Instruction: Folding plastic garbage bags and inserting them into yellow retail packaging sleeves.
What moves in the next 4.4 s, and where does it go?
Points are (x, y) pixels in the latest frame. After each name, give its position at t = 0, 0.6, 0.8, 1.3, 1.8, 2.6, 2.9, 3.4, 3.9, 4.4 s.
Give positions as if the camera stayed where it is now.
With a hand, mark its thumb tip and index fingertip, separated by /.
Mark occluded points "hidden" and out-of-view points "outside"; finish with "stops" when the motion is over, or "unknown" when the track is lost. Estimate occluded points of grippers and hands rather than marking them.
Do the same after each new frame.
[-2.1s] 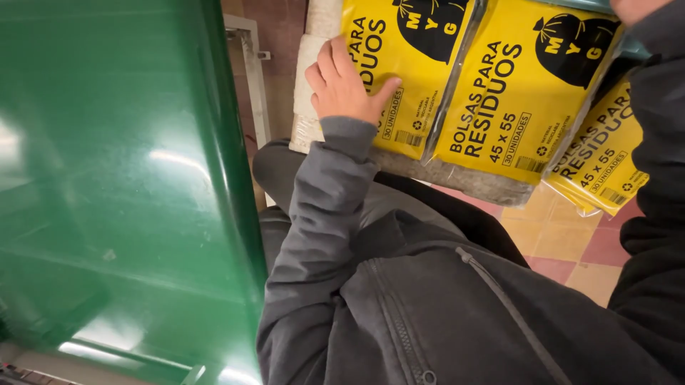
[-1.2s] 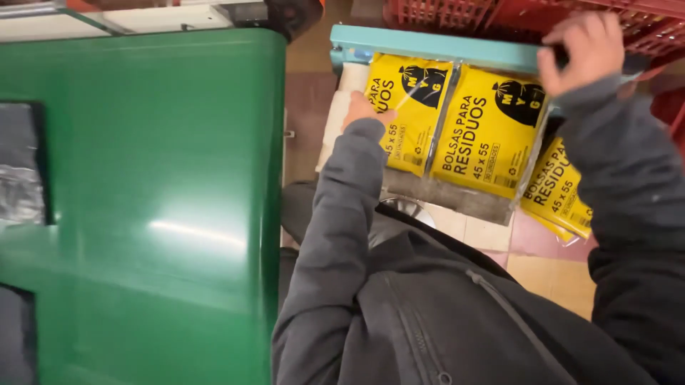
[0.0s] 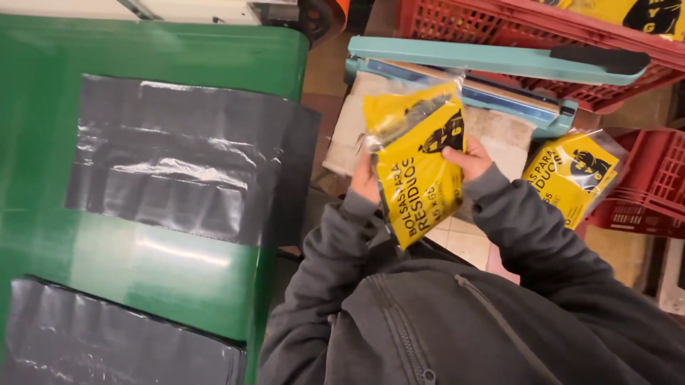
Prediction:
stack of black garbage bags: (193, 158) (193, 158) (129, 209) (153, 221) (114, 221) (95, 210) (149, 192) (164, 173) (171, 199) (223, 164)
left hand: (392, 171)/(384, 146) (280, 228)/(280, 208) (281, 228)/(279, 213) (272, 232)/(269, 225) (162, 228)/(164, 229) (163, 230)/(172, 238) (174, 240)/(175, 239) (211, 184)/(171, 176) (250, 245)/(223, 237) (209, 189)/(215, 188)

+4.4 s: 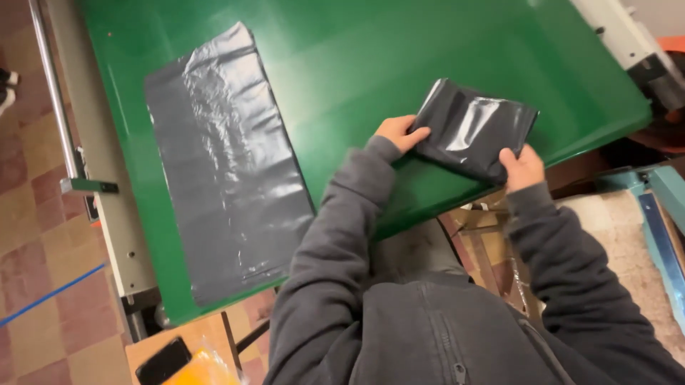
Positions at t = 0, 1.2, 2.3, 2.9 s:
stack of black garbage bags: (473, 130) (455, 126) stops
stack of black garbage bags: (227, 166) (230, 185) (290, 157) (287, 193)
left hand: (423, 124)/(420, 126) (225, 277)/(215, 266) (199, 193)/(201, 193) (208, 203)/(206, 200)
right hand: (504, 150)/(504, 141) (301, 259)/(274, 236) (279, 97)/(277, 68) (304, 190)/(287, 189)

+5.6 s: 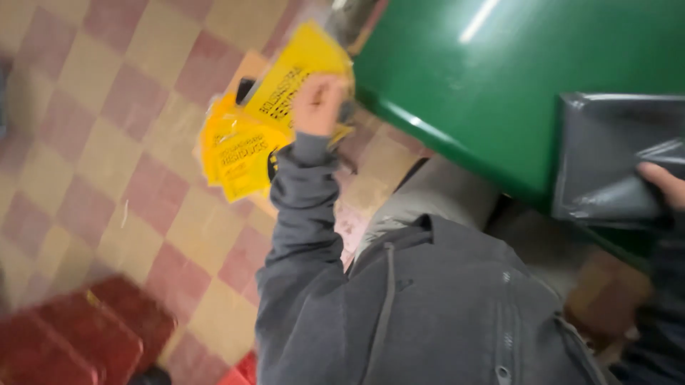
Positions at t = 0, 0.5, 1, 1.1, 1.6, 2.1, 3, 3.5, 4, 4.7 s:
stack of black garbage bags: (623, 158) (604, 245) (569, 195) (547, 192) (554, 180) (634, 122) (667, 250) hidden hidden hidden
yellow packaging sleeve: (294, 83) (586, 61) (581, 56) (590, 60) (615, 59) (612, 46) (655, 275) hidden hidden (590, 97)
yellow packaging sleeve: (248, 158) (248, 158) (248, 158) (248, 158) (248, 158) (248, 158) (248, 158) (248, 158) (260, 160) (626, 71)
left hand: (336, 92)/(338, 88) (564, 134)/(568, 117) (586, 136)/(588, 114) (591, 145)/(600, 119) (591, 132)/(604, 125) (626, 94)/(680, 61) (550, 247)/(567, 220) (392, 183)/(391, 168) (297, 154)/(294, 155) (597, 135)/(608, 127)
right hand: (635, 166)/(629, 164) (645, 259)/(632, 243) (602, 212)/(597, 199) (581, 203)/(577, 187) (580, 164)/(592, 147) (651, 133)/(659, 105) (637, 269)/(664, 281) unknown

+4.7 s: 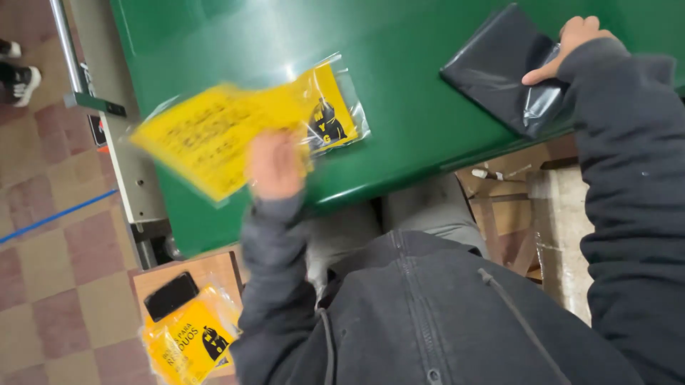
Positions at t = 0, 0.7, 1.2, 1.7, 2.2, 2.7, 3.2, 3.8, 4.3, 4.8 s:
stack of black garbage bags: (508, 73) (551, 149) (475, 141) (466, 126) (445, 72) outside (485, 168) (341, 249) hidden hidden
yellow packaging sleeve: (214, 139) (446, 53) (448, 42) (431, 24) (377, 14) (438, 90) (416, 248) (314, 300) (219, 202) (270, 110)
left hand: (291, 148)/(285, 141) (457, 94)/(449, 89) (472, 95)/(471, 78) (451, 82)/(462, 61) (408, 99)/(411, 89) (419, 77)/(419, 46) (418, 211)/(419, 190) (310, 240)/(303, 229) (237, 133)/(227, 117) (301, 103)/(274, 78)
right hand: (528, 82)/(574, 31) (587, 158)/(585, 133) (486, 148)/(482, 115) (477, 115)/(482, 83) (450, 60)/(440, 26) (543, 69)/(596, 49) (511, 183)/(523, 164) (416, 250)/(421, 246) (269, 152)/(272, 132) (326, 82)/(331, 83)

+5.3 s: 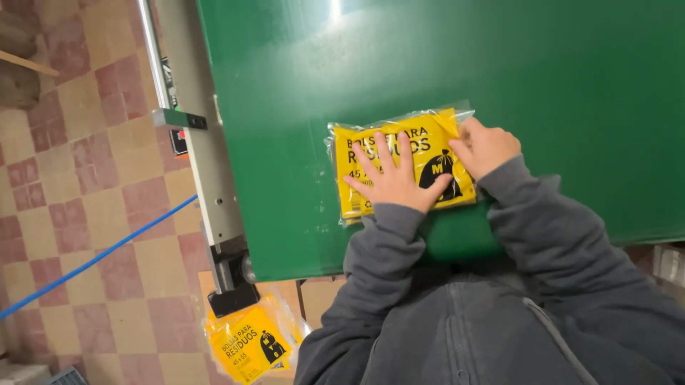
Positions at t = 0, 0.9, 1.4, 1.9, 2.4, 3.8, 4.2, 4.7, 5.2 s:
yellow packaging sleeve: hidden hidden hidden hidden (628, 374) outside outside outside outside
yellow packaging sleeve: (401, 164) (399, 169) (545, 286) (659, 377) (650, 318) outside outside outside outside
left hand: (447, 175)/(399, 133) (440, 178)/(386, 141) (569, 335)/(636, 322) (682, 365)/(681, 356) outside/(683, 276) outside outside outside outside
right hand: (452, 141)/(464, 138) (445, 115)/(448, 106) outside outside/(669, 384) outside outside outside outside outside

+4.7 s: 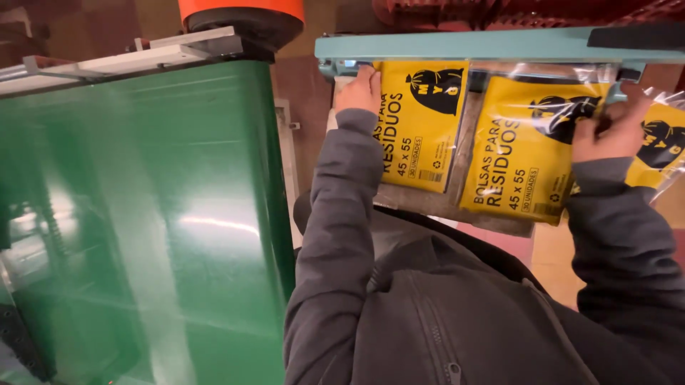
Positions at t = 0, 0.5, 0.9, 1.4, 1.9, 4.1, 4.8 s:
teal heat sealer lever: (505, 45) (505, 45) (486, 49) (479, 55) (481, 54) hidden (473, 51)
yellow packaging sleeve: (533, 144) (511, 138) stops
yellow packaging sleeve: (420, 124) (413, 127) (400, 124) stops
stack of black garbage bags: hidden hidden hidden hidden hidden (224, 238) (182, 225)
left hand: (376, 73)/(372, 74) (374, 74)/(369, 76) (473, 140)/(464, 95) (471, 122)/(470, 83) (468, 107)/(462, 75) (328, 281)/(326, 271) (384, 153)/(349, 128)
right hand: (596, 129)/(622, 98) (573, 119)/(600, 83) (560, 61)/(570, 45) (537, 44)/(552, 37) (542, 38)/(554, 30) unknown

